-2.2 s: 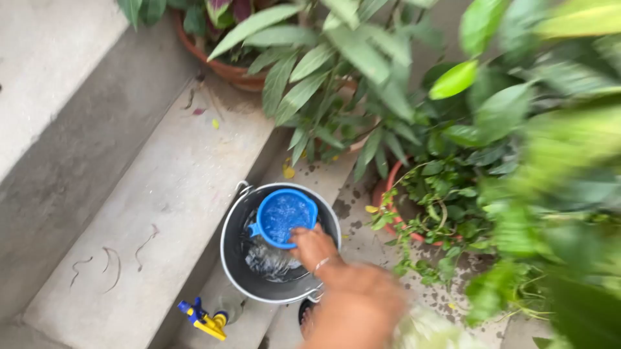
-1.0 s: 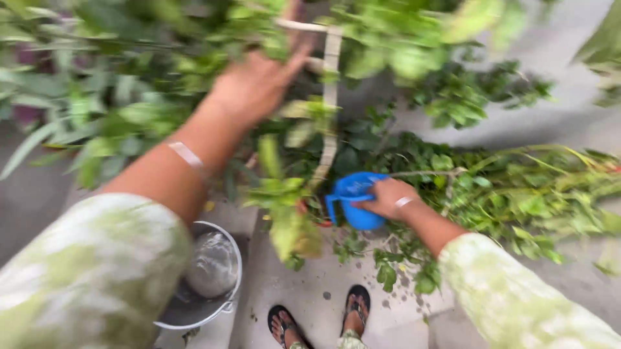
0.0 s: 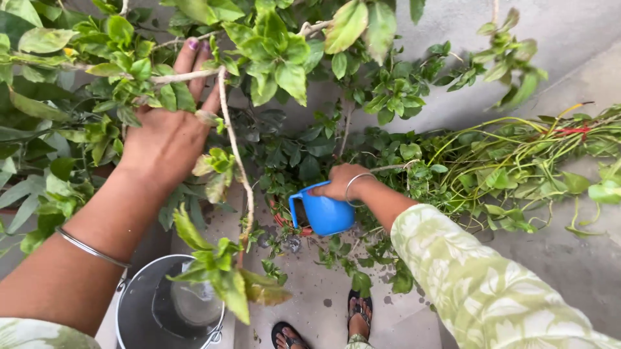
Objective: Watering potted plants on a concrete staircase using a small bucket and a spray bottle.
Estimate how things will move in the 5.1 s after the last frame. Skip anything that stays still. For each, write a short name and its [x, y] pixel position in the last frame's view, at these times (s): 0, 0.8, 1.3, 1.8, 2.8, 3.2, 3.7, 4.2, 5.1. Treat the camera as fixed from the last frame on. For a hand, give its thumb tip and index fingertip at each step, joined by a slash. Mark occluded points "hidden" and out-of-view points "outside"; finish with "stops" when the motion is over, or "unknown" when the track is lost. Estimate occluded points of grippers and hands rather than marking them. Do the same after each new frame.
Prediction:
blue plastic mug: [326, 209] [243, 259] [217, 326] [209, 321] [260, 224] [240, 207] [227, 169] [219, 164] [265, 306]
metal bucket: [173, 305] [173, 305] [173, 305] [173, 305] [173, 305] [173, 305] [173, 305] [173, 305] [245, 305]
left hand: [193, 120]/[221, 74] [217, 129]/[245, 90] unknown
right hand: [310, 195]/[338, 190] [232, 247]/[257, 246] [200, 313]/[230, 306] [232, 344]/[235, 335] [279, 235]/[271, 218] [238, 200]/[240, 182] [222, 189]/[228, 172] [195, 171]/[215, 160] [254, 314]/[271, 289]

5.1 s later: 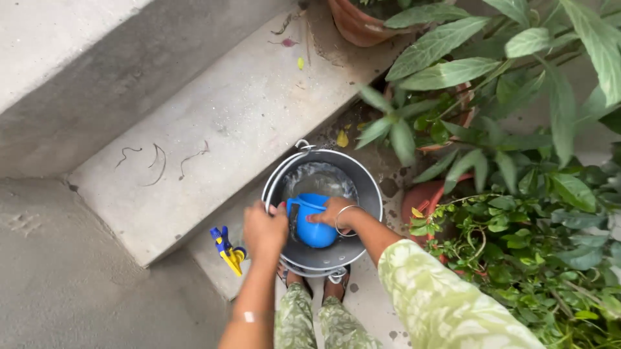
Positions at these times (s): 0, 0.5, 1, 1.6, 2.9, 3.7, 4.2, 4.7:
blue plastic mug: [314, 221] [316, 207] [374, 172] hidden outside outside outside outside
metal bucket: [322, 211] [309, 217] [270, 183] hidden outside outside outside [49, 87]
left hand: [287, 209]/[270, 211] [317, 222]/[325, 237] [269, 160]/[282, 169] unknown
right hand: [306, 219]/[325, 212] [320, 235]/[330, 228] [367, 178]/[360, 171] unknown

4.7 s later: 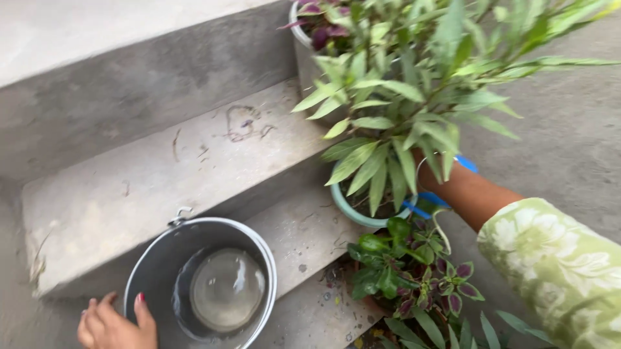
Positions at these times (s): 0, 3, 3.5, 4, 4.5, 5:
blue plastic mug: [444, 186] [296, 46] outside outside [200, 292] [214, 269]
metal bucket: [202, 286] [202, 286] [202, 286] [202, 286] [190, 263] [187, 260]
right hand: [401, 172]/[398, 144] [302, 18]/[314, 40] outside outside [181, 272]/[200, 258] [197, 283]/[221, 261]

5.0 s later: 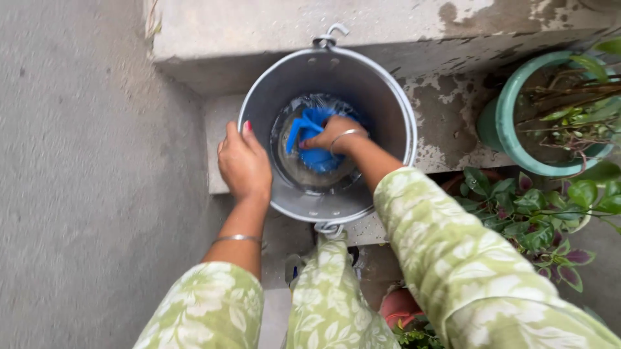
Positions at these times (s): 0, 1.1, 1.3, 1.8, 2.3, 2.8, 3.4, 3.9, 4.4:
blue plastic mug: [318, 142] [312, 150] [348, 160] [445, 84] outside hidden hidden hidden hidden
metal bucket: [327, 136] [301, 150] [317, 154] [421, 273] outside hidden hidden outside outside
left hand: [249, 125]/[245, 133] [360, 165]/[354, 168] [327, 126]/[338, 152] [531, 239]/[480, 276] unknown
right hand: [302, 149]/[325, 135] [360, 133]/[361, 115] [367, 164]/[363, 150] [328, 223]/[326, 212] unknown

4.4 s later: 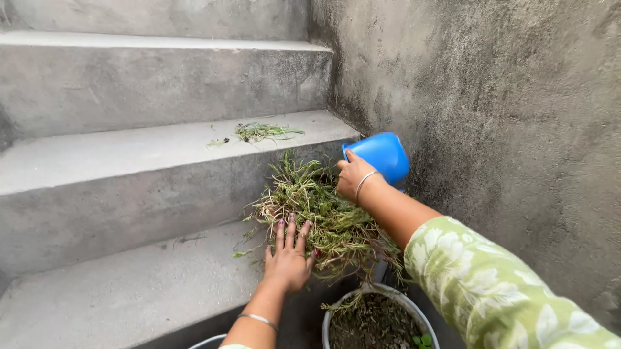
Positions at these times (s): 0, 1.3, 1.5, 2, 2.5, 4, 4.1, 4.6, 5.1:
blue plastic mug: [378, 158] outside outside outside outside outside outside outside outside
left hand: [315, 251]/[307, 221] outside outside outside outside outside outside outside outside
right hand: [348, 194]/[352, 191] outside outside outside outside outside outside outside outside

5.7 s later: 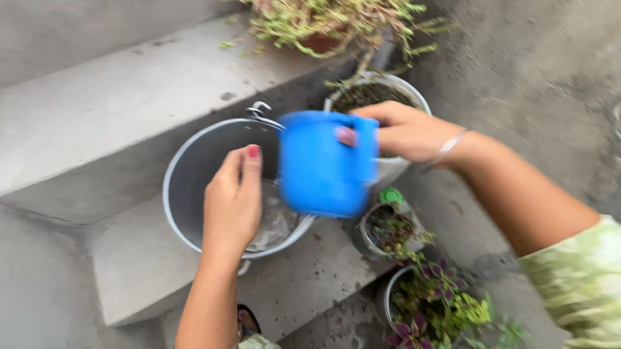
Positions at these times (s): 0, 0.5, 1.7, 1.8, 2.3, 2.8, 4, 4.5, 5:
blue plastic mug: [325, 165] [274, 197] [214, 170] [219, 152] [424, 212] [447, 258] [416, 147] outside outside
metal bucket: [241, 189] [241, 189] [241, 189] [241, 189] [194, 181] [174, 146] [192, 115] [295, 164] [415, 221]
left hand: [259, 152]/[259, 155] [185, 148]/[179, 150] [192, 169]/[187, 169] [186, 168]/[191, 175] [249, 211]/[226, 219] [233, 178]/[222, 186] [253, 153]/[241, 149] unknown
right hand: [339, 154]/[346, 162] [254, 209]/[246, 202] [234, 195]/[229, 186] [250, 188]/[244, 180] [438, 253]/[434, 246] [456, 271]/[451, 266] [431, 163]/[425, 151] outside outside

